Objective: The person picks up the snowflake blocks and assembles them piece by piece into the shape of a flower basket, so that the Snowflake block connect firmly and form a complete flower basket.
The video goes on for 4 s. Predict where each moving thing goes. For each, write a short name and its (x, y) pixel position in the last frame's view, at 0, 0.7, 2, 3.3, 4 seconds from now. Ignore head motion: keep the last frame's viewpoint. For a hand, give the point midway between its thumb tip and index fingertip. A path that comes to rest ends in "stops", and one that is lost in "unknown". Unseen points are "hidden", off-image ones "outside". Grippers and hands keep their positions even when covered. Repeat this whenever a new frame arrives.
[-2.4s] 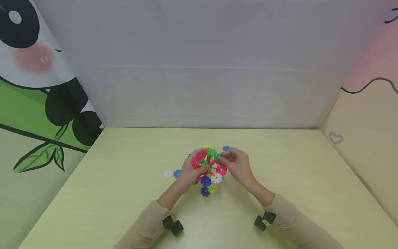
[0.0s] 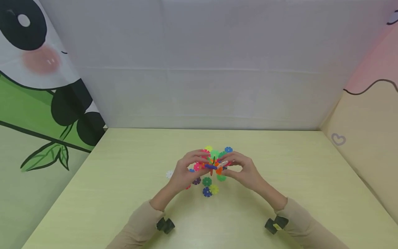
multicolored snowflake block assembly: (211, 163) (212, 163) (210, 164) (203, 171) (208, 170)
left hand: (203, 168) (206, 162) (207, 157) (200, 163) (205, 162)
right hand: (215, 168) (216, 161) (217, 159) (223, 152) (218, 150)

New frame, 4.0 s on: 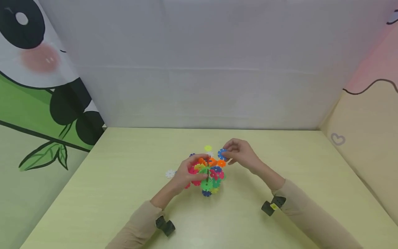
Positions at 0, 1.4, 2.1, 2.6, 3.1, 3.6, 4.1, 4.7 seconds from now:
multicolored snowflake block assembly: (206, 173) (204, 169) (203, 170) (192, 171) (193, 171) (200, 166) (201, 164) (202, 161)
blue snowflake block: (222, 154) (215, 156) (213, 157) (201, 157) (202, 156) (206, 149) (208, 149) (209, 146)
light green snowflake block: (221, 178) (221, 178) (221, 178) (220, 176) (221, 176) (219, 156) (216, 155) (215, 152)
left hand: (203, 165) (201, 158) (200, 158) (188, 158) (189, 158) (193, 153) (195, 153) (197, 151)
right hand: (217, 152) (210, 155) (208, 155) (215, 174) (217, 175) (215, 155) (212, 155) (212, 152)

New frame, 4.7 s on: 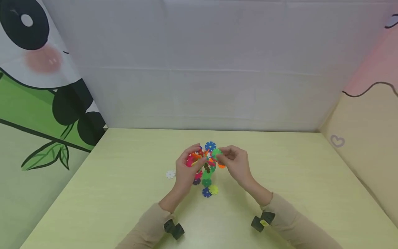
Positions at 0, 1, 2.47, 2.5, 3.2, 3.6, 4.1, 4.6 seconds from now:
multicolored snowflake block assembly: (203, 162) (207, 178) (205, 171) (205, 171) (205, 169) (206, 169) (191, 165) (191, 166)
blue snowflake block: (210, 147) (202, 165) (195, 158) (195, 158) (196, 160) (197, 159) (180, 154) (178, 157)
light green snowflake block: (216, 153) (211, 162) (205, 154) (205, 154) (206, 154) (206, 154) (189, 149) (187, 151)
orange snowflake block: (222, 165) hidden (216, 157) (216, 157) (215, 156) (214, 157) (198, 151) (197, 153)
pink snowflake block: hidden hidden (195, 181) (195, 181) (197, 182) (193, 190) (189, 200) (189, 200)
left hand: (199, 152) (202, 164) (193, 157) (194, 157) (200, 159) (201, 159) (184, 152) (181, 154)
right hand: (213, 153) (209, 159) (211, 155) (211, 155) (210, 155) (209, 157) (208, 181) (209, 190)

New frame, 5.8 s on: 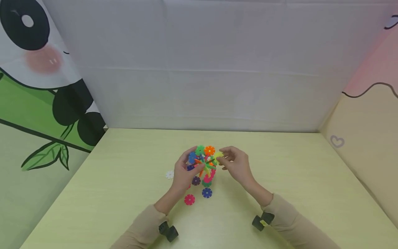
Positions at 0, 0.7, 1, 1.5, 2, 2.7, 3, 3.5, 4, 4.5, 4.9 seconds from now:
multicolored snowflake block assembly: (203, 165) (205, 165) (206, 163) (209, 174) (210, 180) (198, 178) (197, 176) (197, 178) (202, 177) (204, 177) (204, 174)
blue snowflake block: (193, 158) (194, 159) (195, 159) (197, 173) (200, 187) (189, 187) (187, 185) (187, 187) (193, 186) stops
light green snowflake block: (200, 150) (202, 152) (202, 150) (201, 166) hidden hidden hidden hidden hidden hidden hidden
orange snowflake block: (210, 151) (212, 153) (212, 150) (209, 160) (204, 167) (190, 166) (188, 165) (189, 167) (194, 166) stops
yellow snowflake block: (218, 156) (218, 158) (218, 154) (218, 162) (212, 165) (199, 163) (197, 162) (197, 165) (202, 163) stops
left hand: (196, 155) (197, 157) (197, 155) (200, 163) (203, 167) (189, 165) (186, 163) (187, 165) (192, 164) (194, 163) (197, 160)
right hand: (212, 155) (212, 158) (214, 154) (213, 158) (208, 161) (211, 155) (206, 161) (207, 167) (212, 159) stops

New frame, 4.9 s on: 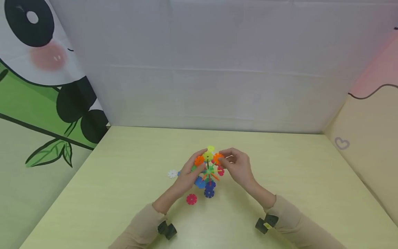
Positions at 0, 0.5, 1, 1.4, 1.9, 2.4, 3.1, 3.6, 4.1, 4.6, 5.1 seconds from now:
blue snowflake block: (200, 182) (198, 186) (196, 190) (197, 191) (197, 188) (198, 188) (197, 186) (199, 185) (199, 187) stops
orange snowflake block: (199, 160) (196, 164) (194, 168) (195, 169) (195, 166) (196, 166) (195, 164) (196, 164) (197, 165) stops
yellow snowflake block: (208, 156) (205, 159) (202, 163) (203, 164) (203, 160) (205, 161) (204, 159) (205, 159) (205, 160) stops
orange snowflake block: (218, 158) (215, 161) (212, 163) (212, 164) (213, 163) (214, 163) (215, 161) (216, 160) (215, 162) stops
left hand: (202, 157) (202, 161) (200, 165) (200, 165) (200, 163) (201, 164) (200, 161) (202, 161) stops
right hand: (213, 157) (210, 159) (207, 162) (207, 163) (209, 161) (210, 162) (210, 159) (211, 159) (210, 159) stops

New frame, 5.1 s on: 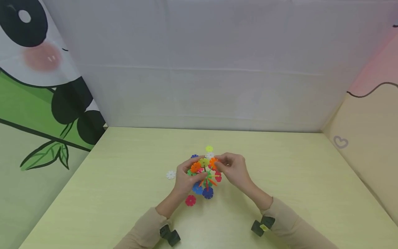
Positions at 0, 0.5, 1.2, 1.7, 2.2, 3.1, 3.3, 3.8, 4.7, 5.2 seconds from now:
multicolored snowflake block assembly: (205, 176) (206, 176) (206, 175) (207, 174) (207, 175) (206, 173) (206, 174) (206, 172) (209, 171) (209, 170)
orange snowflake block: (213, 164) (215, 163) (217, 162) (215, 160) (215, 161) (214, 159) (213, 159) (214, 157) stops
left hand: (200, 164) (202, 164) (202, 163) (203, 161) (203, 161) (205, 162) (205, 164) (205, 163) (203, 158) (202, 156)

